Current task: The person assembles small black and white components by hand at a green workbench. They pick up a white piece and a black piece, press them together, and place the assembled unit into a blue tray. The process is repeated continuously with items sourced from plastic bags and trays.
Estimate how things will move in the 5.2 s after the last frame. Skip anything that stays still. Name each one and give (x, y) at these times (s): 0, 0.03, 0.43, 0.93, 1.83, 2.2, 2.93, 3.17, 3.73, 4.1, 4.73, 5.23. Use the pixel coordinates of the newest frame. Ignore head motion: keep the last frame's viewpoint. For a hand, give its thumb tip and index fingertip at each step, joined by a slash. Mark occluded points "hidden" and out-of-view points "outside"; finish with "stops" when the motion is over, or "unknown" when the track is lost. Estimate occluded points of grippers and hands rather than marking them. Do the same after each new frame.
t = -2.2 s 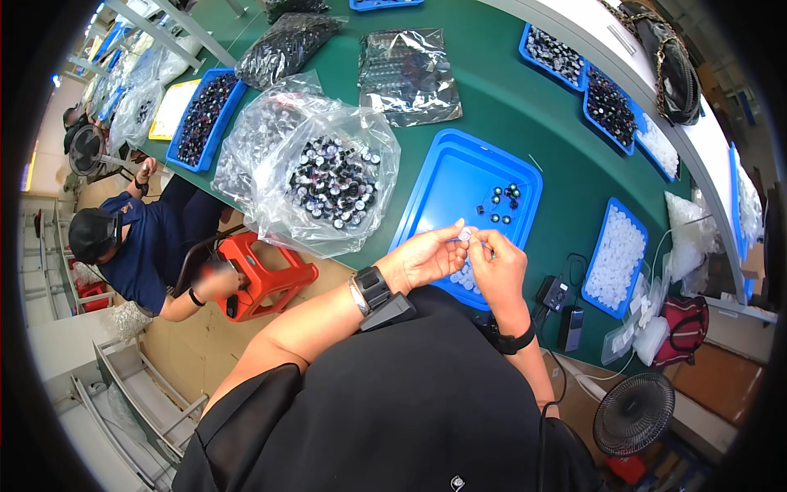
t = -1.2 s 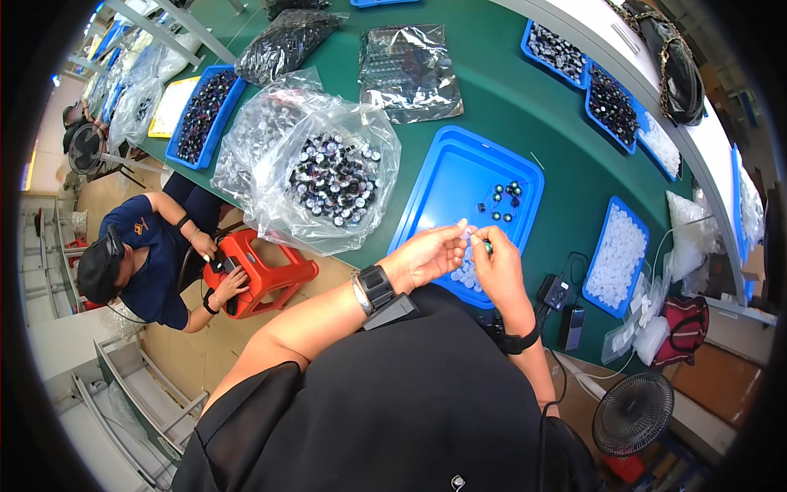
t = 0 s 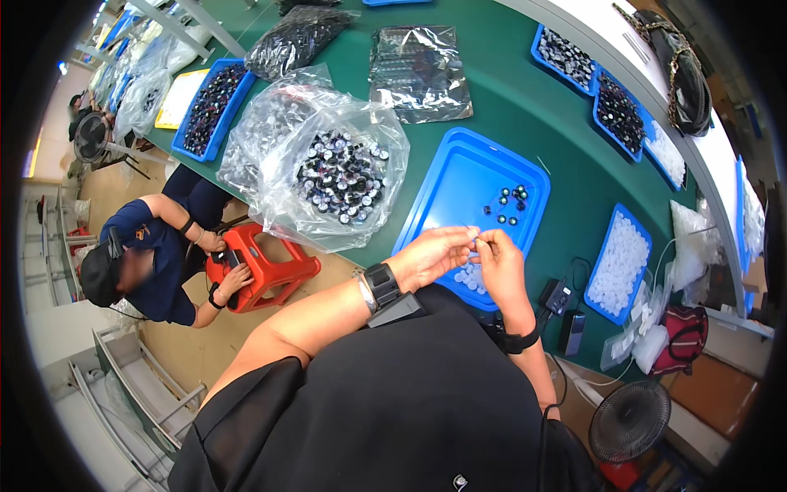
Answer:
left hand: (469, 229)/(475, 235) (471, 230)/(477, 236) (480, 238)/(482, 238) (483, 251)/(481, 236) (480, 242)/(479, 235) (482, 242)/(478, 236) (471, 224)/(479, 232) (468, 224)/(480, 237) (348, 174)/(368, 175) (439, 233)/(440, 235) (470, 264)/(463, 260) (443, 207)/(446, 206)
right hand: (478, 240)/(479, 239) (479, 241)/(479, 240) (481, 239)/(483, 230) (490, 232)/(490, 233) (492, 228)/(488, 230) (488, 231)/(485, 233) (495, 225)/(485, 224) (471, 236)/(474, 229) (472, 254)/(477, 245) (498, 243)/(505, 244) (500, 246)/(505, 245) (507, 249)/(508, 245)

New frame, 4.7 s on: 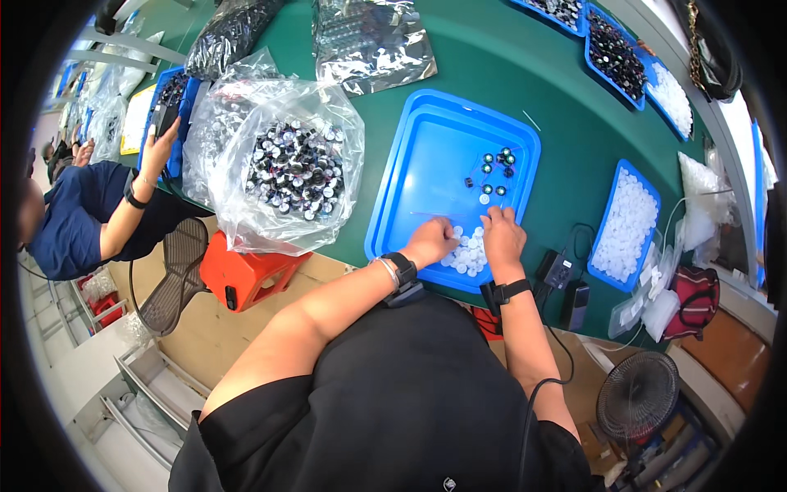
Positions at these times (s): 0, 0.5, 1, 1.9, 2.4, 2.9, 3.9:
small white plastic cap: hidden hidden (408, 193) (456, 207) (434, 202) (438, 212) (436, 213)
small black round component: hidden hidden hidden hidden (469, 219) (489, 246) (479, 246)
left hand: (455, 241)/(447, 237) (411, 189)/(415, 187) (403, 184)/(412, 183) (454, 204)/(462, 208) (426, 197)/(441, 187) (428, 205)/(445, 202) (424, 196)/(448, 206)
right hand: (488, 218)/(494, 216) (497, 219)/(498, 215) (497, 213)/(502, 209) (463, 215)/(463, 215) (469, 217)/(466, 217) (466, 225)/(471, 226) (458, 229)/(462, 229)

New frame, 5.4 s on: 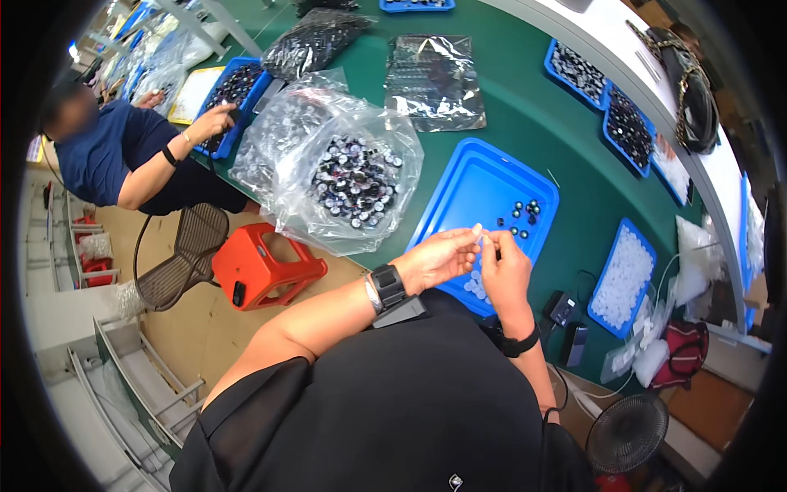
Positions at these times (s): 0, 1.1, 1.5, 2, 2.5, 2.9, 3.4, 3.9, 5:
small white plastic cap: (480, 234) (475, 242) (480, 240) (485, 243) (484, 247) (481, 241) (492, 236) stops
small black round component: (498, 253) (496, 258) (497, 256) (496, 246) (493, 243) (491, 240) (487, 236) stops
left hand: (478, 226)/(481, 238) (470, 228)/(480, 241) (477, 231)/(481, 242) (487, 244)/(491, 241) (487, 255)/(479, 249) (487, 248)/(481, 241) (484, 226)/(490, 231) (494, 238)/(492, 237) (486, 237)/(489, 239)
right hand: (489, 240)/(492, 242) (485, 250)/(487, 252) (487, 247)/(488, 250) (492, 243)/(493, 236) (491, 238)/(493, 241) (486, 237)/(485, 238) (502, 230)/(501, 232) (509, 228)/(506, 234) (501, 230)/(500, 236)

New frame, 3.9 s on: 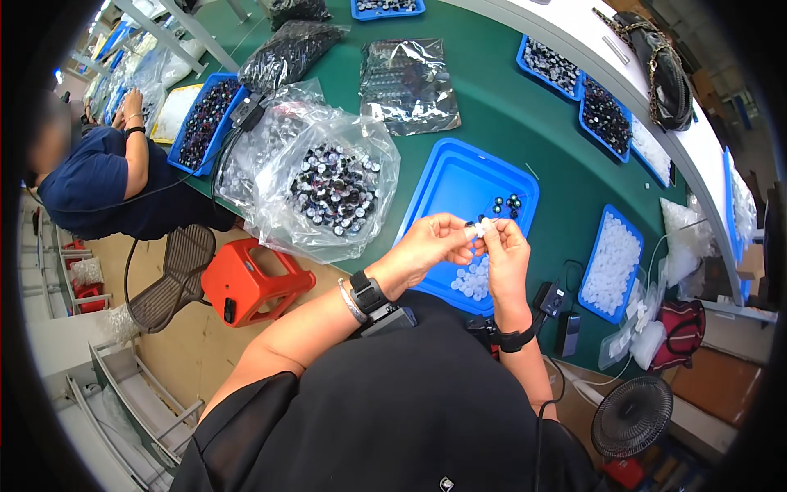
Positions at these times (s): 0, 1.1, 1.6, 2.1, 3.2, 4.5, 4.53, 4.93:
small white plastic cap: (482, 228) (477, 229) (464, 229) hidden hidden hidden hidden hidden
small black round component: (470, 226) (467, 228) (472, 236) (433, 250) hidden hidden hidden hidden
small white plastic cap: hidden hidden hidden hidden (464, 260) (458, 233) stops
left hand: (472, 231)/(471, 232) (464, 232)/(468, 233) (454, 223)/(467, 233) (431, 237)/(438, 248) (464, 265)/(464, 256) (451, 223)/(464, 221) (451, 225)/(465, 223) (447, 224)/(458, 223)
right hand: (487, 221)/(484, 227) (479, 224)/(478, 230) (455, 239)/(463, 225) (433, 256)/(441, 246) (484, 238)/(490, 237) (469, 232)/(472, 226) (469, 234)/(471, 228) (470, 239)/(471, 241)

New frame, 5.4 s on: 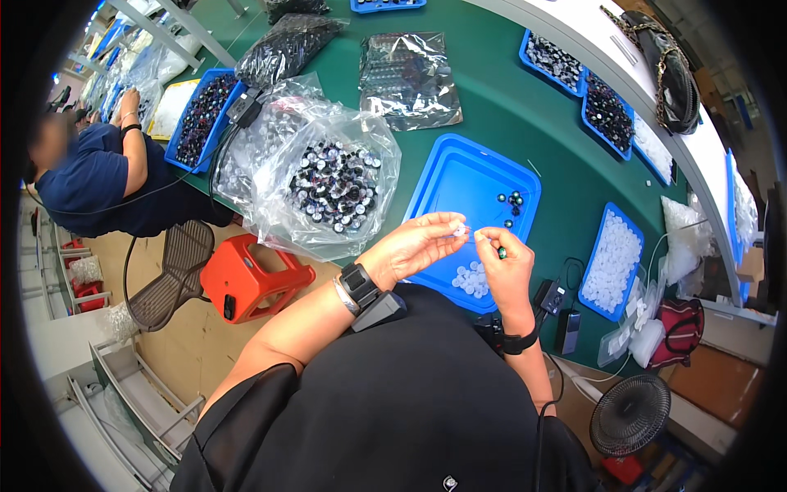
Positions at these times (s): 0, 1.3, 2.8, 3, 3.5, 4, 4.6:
small black round component: (500, 252) (488, 254) (485, 249) (486, 249) (483, 248) (482, 247) (478, 242)
left hand: (453, 220)/(463, 219) (451, 224)/(464, 228) stops
right hand: (480, 237)/(481, 235) (469, 241)/(471, 239) (472, 240)/(476, 237) (472, 241)/(476, 240) (468, 244)/(468, 247) (466, 242)/(467, 247) (468, 239)/(466, 239)

